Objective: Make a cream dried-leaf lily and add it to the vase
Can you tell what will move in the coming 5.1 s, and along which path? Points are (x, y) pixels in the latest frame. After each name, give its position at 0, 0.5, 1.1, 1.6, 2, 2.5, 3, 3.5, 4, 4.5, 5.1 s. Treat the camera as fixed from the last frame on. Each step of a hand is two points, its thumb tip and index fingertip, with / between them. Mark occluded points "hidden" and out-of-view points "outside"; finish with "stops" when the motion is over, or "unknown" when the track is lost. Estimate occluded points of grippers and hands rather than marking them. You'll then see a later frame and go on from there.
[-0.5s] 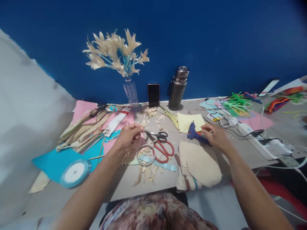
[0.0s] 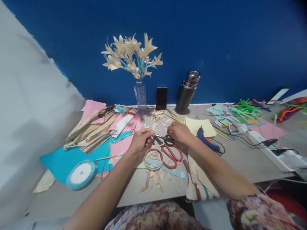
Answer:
small cream dried-leaf petal: hidden hidden (163, 130) (159, 134) (159, 134) (159, 135) (159, 134) (161, 132) (158, 134) stops
right hand: (170, 132)/(170, 133) (170, 130)/(170, 132) (164, 128)/(166, 130) (159, 131)/(163, 132) (159, 131)/(162, 132) (158, 131)/(161, 133) (158, 132)/(161, 134) (162, 131)/(165, 132) (159, 135)/(160, 135) (160, 138)/(159, 138) (159, 139)/(160, 139)

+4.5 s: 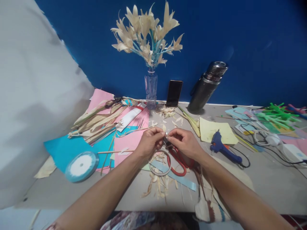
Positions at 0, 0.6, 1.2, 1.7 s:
right hand: (169, 138)/(168, 138) (168, 139)/(169, 139) (171, 132)/(175, 136) (171, 134)/(172, 136)

